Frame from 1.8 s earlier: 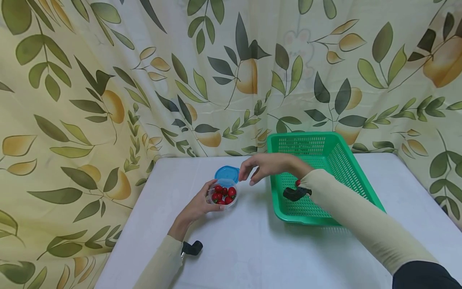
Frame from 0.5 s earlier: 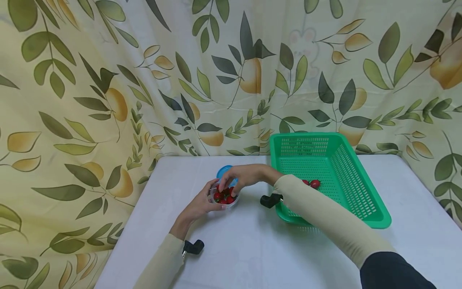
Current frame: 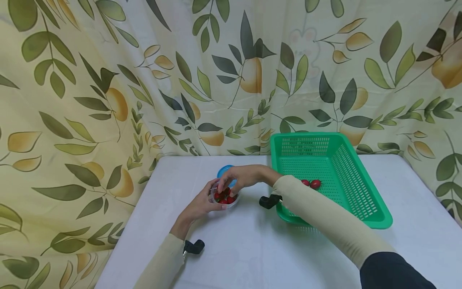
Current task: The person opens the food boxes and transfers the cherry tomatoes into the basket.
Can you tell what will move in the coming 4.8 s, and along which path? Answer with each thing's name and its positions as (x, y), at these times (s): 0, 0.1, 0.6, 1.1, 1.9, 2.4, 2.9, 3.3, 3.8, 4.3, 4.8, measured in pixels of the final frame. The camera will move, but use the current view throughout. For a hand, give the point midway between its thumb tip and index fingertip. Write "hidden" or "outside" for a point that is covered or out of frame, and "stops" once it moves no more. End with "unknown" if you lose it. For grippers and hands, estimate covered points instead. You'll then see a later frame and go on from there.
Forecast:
red cherry tomato: hidden hidden hidden hidden (226, 196) (229, 192) (233, 187) (237, 184) (249, 183) (267, 178) (284, 174)
right hand: (233, 193) (233, 193) (235, 197) (234, 200) (234, 199) (236, 196) (240, 190) (244, 187) (254, 185) (272, 180) (290, 177)

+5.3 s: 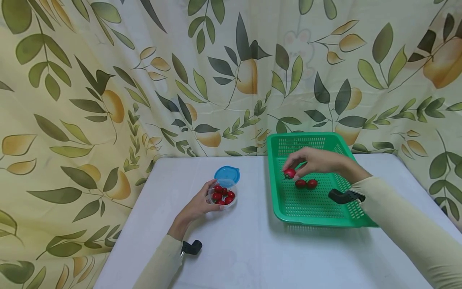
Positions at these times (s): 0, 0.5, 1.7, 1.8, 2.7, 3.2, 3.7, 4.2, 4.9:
red cherry tomato: (289, 173) (296, 169) (280, 170) stops
right hand: (296, 175) (302, 170) (299, 166) (296, 167) (267, 170) (255, 175) (246, 180) (238, 187) (230, 195)

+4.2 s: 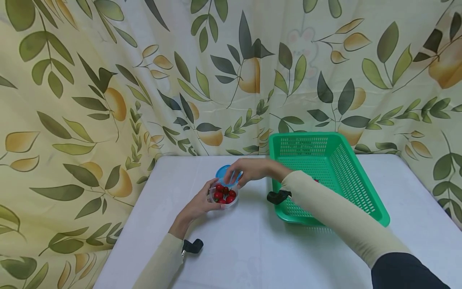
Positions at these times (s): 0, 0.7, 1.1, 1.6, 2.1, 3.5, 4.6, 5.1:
red cherry tomato: hidden hidden hidden (219, 199) (218, 199) (220, 197) (229, 192) (235, 191)
right hand: (239, 186) (232, 195) (230, 195) (227, 200) (227, 201) (228, 198) (237, 193) (243, 193)

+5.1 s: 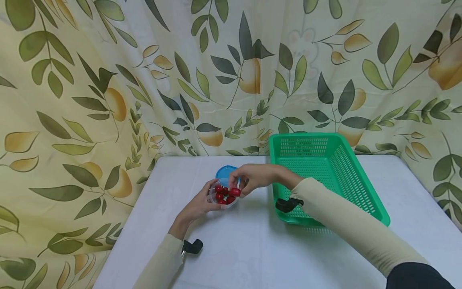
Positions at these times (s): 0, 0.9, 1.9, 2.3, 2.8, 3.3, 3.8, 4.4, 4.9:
red cherry tomato: (235, 192) (254, 190) (278, 182) (286, 182) (296, 178) (301, 176) (296, 192) stops
right hand: (243, 194) (261, 191) (286, 185) (294, 183) (303, 181) (308, 178) (306, 173) (283, 171) (264, 174)

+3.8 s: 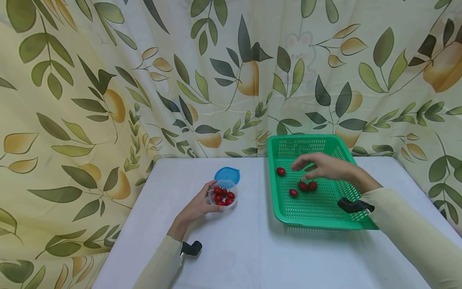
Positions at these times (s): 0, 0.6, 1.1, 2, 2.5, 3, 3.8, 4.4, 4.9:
right hand: (304, 174) (281, 172) (263, 175) (243, 184) (234, 189) (229, 194) (228, 198) stops

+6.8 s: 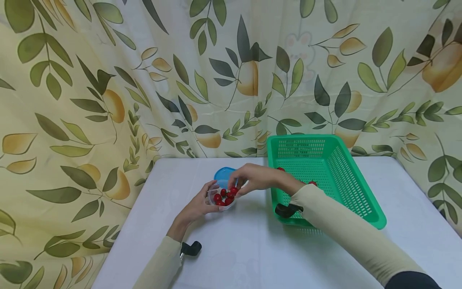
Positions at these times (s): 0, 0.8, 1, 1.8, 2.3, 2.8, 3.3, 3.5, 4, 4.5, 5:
red cherry tomato: (234, 191) (247, 188) (249, 187) (263, 185) (274, 182) (285, 180) (294, 175) (296, 174) (281, 179) stops
right hand: (240, 193) (252, 191) (254, 189) (268, 187) (279, 185) (291, 181) (300, 177) (302, 176) (300, 169) (288, 172) (271, 176)

